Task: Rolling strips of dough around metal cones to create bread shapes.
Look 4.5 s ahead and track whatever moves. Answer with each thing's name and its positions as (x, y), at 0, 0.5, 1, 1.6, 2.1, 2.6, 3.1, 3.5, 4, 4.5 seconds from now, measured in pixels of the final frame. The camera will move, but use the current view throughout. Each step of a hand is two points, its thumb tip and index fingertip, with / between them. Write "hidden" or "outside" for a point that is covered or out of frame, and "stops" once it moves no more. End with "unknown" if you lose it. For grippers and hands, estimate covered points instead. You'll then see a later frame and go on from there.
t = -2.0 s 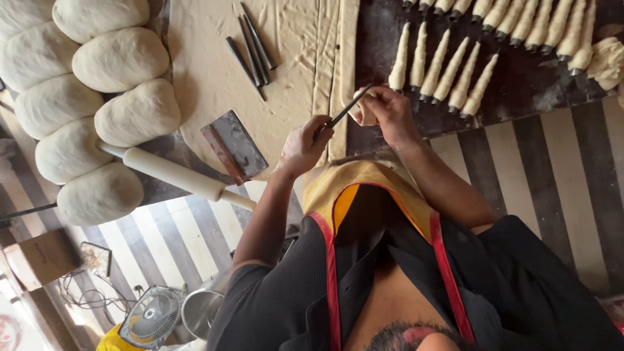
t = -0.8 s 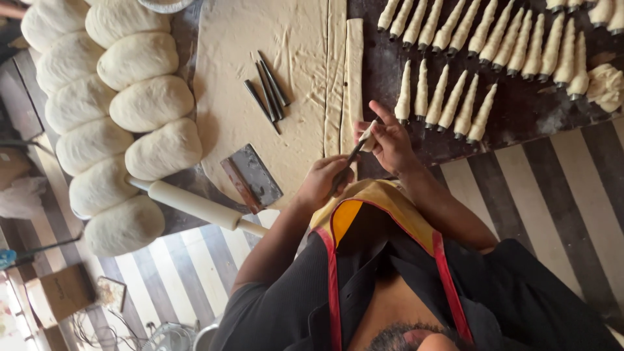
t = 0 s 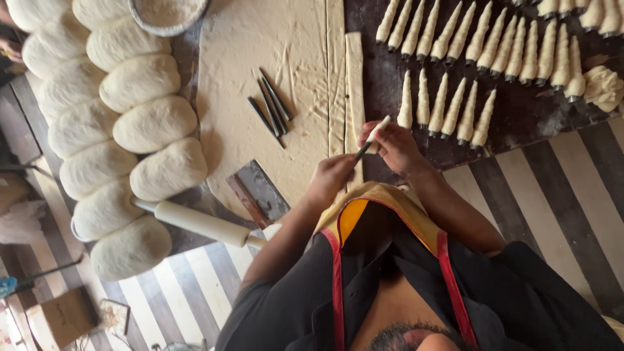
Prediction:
metal cone mold: (368, 143) (369, 144) (372, 145) (371, 142) (378, 140) (378, 138) (378, 132) stops
left hand: (351, 158)/(365, 162) (347, 158)/(364, 162) (340, 156)/(352, 158) (342, 152)/(344, 148) (342, 154)/(343, 151) (344, 152)/(342, 150) (341, 148)/(340, 146) (341, 145)/(342, 145) stops
right hand: (379, 129)/(369, 125) (375, 134)/(366, 130) (379, 140)/(371, 130) (372, 147)/(365, 136) (368, 148)/(362, 136) (361, 148)/(356, 138) (360, 145)/(355, 135) (361, 144)/(358, 130) (360, 145)/(356, 130) (358, 146)/(353, 134)

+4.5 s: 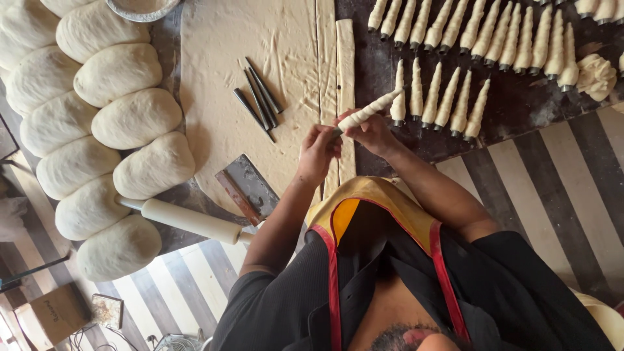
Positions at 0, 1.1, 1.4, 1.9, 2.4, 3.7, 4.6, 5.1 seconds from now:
metal cone mold: (368, 112) (365, 104) (370, 113) (376, 129) (366, 117) (370, 105) (384, 86) (381, 25)
long dough strip: (346, 73) (347, 76) (344, 99) (344, 98) (341, 101) (340, 96) (367, 73) (341, 98)
left hand: (326, 130)/(334, 131) (323, 125)/(322, 123) (319, 129)/(318, 124) (333, 139)/(337, 141) (336, 142)/(335, 139) (345, 142)/(340, 142) (376, 100)/(369, 91) (391, 41)/(384, 30)
right hand: (346, 130)/(341, 117) (341, 125)/(340, 112) (347, 152)/(342, 152) (349, 142)/(348, 134) (348, 143)/(344, 138) (357, 140)/(350, 133) (382, 111)/(370, 107) (398, 63)/(411, 48)

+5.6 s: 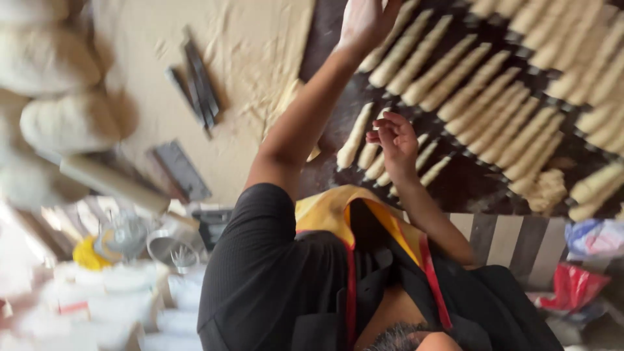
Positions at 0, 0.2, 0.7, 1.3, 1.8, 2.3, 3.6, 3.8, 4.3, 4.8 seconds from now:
metal cone mold: (197, 92) (197, 92) (197, 92) (170, 66) (175, 136) (229, 198) (220, 199) (223, 206) (233, 205) (241, 187)
long dough strip: (291, 105) (291, 105) (282, 89) (269, 120) (269, 138) (271, 121) (263, 111) (265, 108) (266, 107) (267, 102)
right hand: (379, 128)/(383, 113) (337, 137)/(336, 123) (298, 125)/(303, 118) (307, 116)/(298, 106) (298, 146)/(288, 140) (278, 152)/(273, 144) (273, 140)/(260, 130) (275, 139)/(265, 128) (279, 143)/(272, 129) (279, 142)/(275, 127)

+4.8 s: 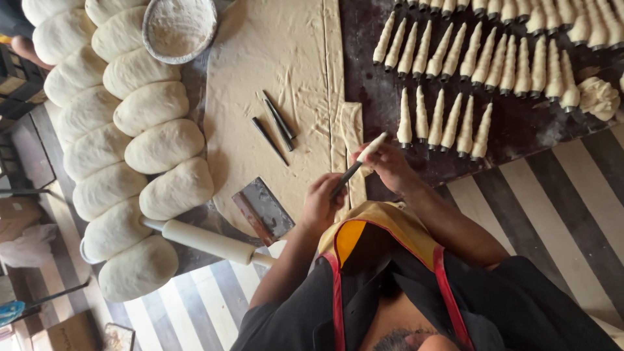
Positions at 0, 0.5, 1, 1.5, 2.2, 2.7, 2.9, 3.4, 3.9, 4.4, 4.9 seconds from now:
metal cone mold: (358, 164) (367, 164) (369, 166) (373, 165) (376, 163) (375, 161) (376, 163) (379, 157) (380, 153) (382, 149) (374, 139)
left hand: (334, 179)/(342, 178) (332, 176)/(338, 175) (335, 174)/(341, 174) (339, 173)/(345, 172) (341, 175)/(342, 171) (339, 176)/(341, 172) (338, 174)/(340, 170) (341, 171)/(342, 168) (342, 170)/(342, 165) stops
right hand: (366, 157)/(359, 151) (367, 167)/(361, 156) (365, 170)/(359, 160) (365, 170)/(359, 159) (358, 172)/(354, 161) (356, 174)/(351, 164) (355, 176)/(352, 164) (354, 175)/(351, 160) (355, 174)/(352, 158) (356, 173)/(351, 158) (354, 168)/(351, 158)

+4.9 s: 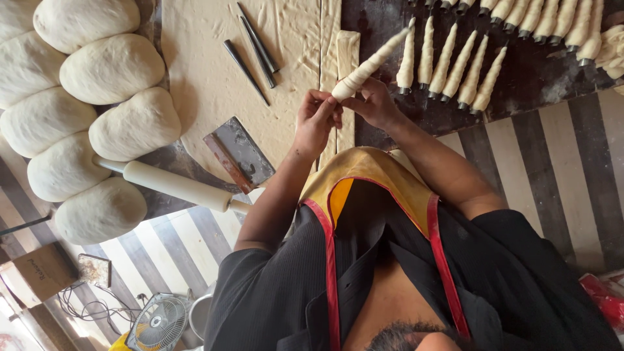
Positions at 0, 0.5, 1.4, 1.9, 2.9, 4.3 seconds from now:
metal cone mold: (369, 66) (366, 65) (317, 79) (359, 43) hidden hidden
metal cone mold: (246, 71) (246, 71) (246, 71) (246, 71) (214, 95) (318, 91)
long dough strip: (348, 54) (345, 59) (341, 69) (330, 59) (334, 105) (335, 81)
left hand: (332, 100)/(329, 98) (329, 101)/(325, 96) (330, 96)/(325, 91) (365, 62)/(347, 44) (234, 82)/(217, 72) (302, 107)/(301, 95)
right hand: (342, 102)/(338, 89) (338, 103)/(333, 88) (346, 121)/(344, 118) (356, 76)/(347, 72) (348, 135)/(339, 128) (340, 78)/(334, 74)

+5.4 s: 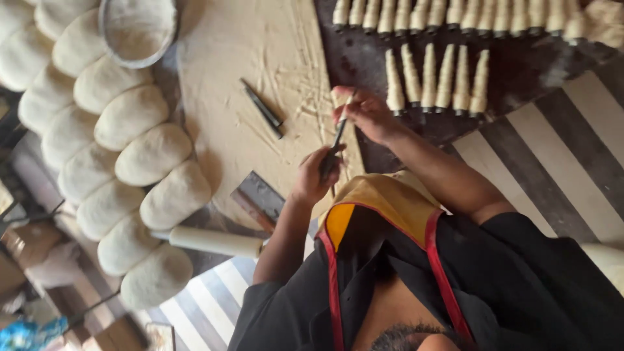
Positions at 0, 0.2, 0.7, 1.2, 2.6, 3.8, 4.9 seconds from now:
metal cone mold: (337, 136) (340, 127) (338, 127) (333, 129) (324, 117) (349, 136) (358, 131)
long dough strip: (341, 97) (343, 100) (346, 105) (338, 103) (342, 132) (349, 159) (352, 158)
left hand: (325, 147)/(333, 147) (324, 148)/(327, 142) (312, 148)/(314, 145) (313, 148)/(319, 146) (300, 140)/(300, 133) (326, 144)/(331, 145) (337, 149)/(338, 148)
right hand: (349, 107)/(345, 100) (344, 113)/(336, 88) (343, 122)/(336, 95) (338, 128)/(332, 123) (346, 148)/(343, 147) (355, 139)/(349, 128) (353, 146)/(348, 134)

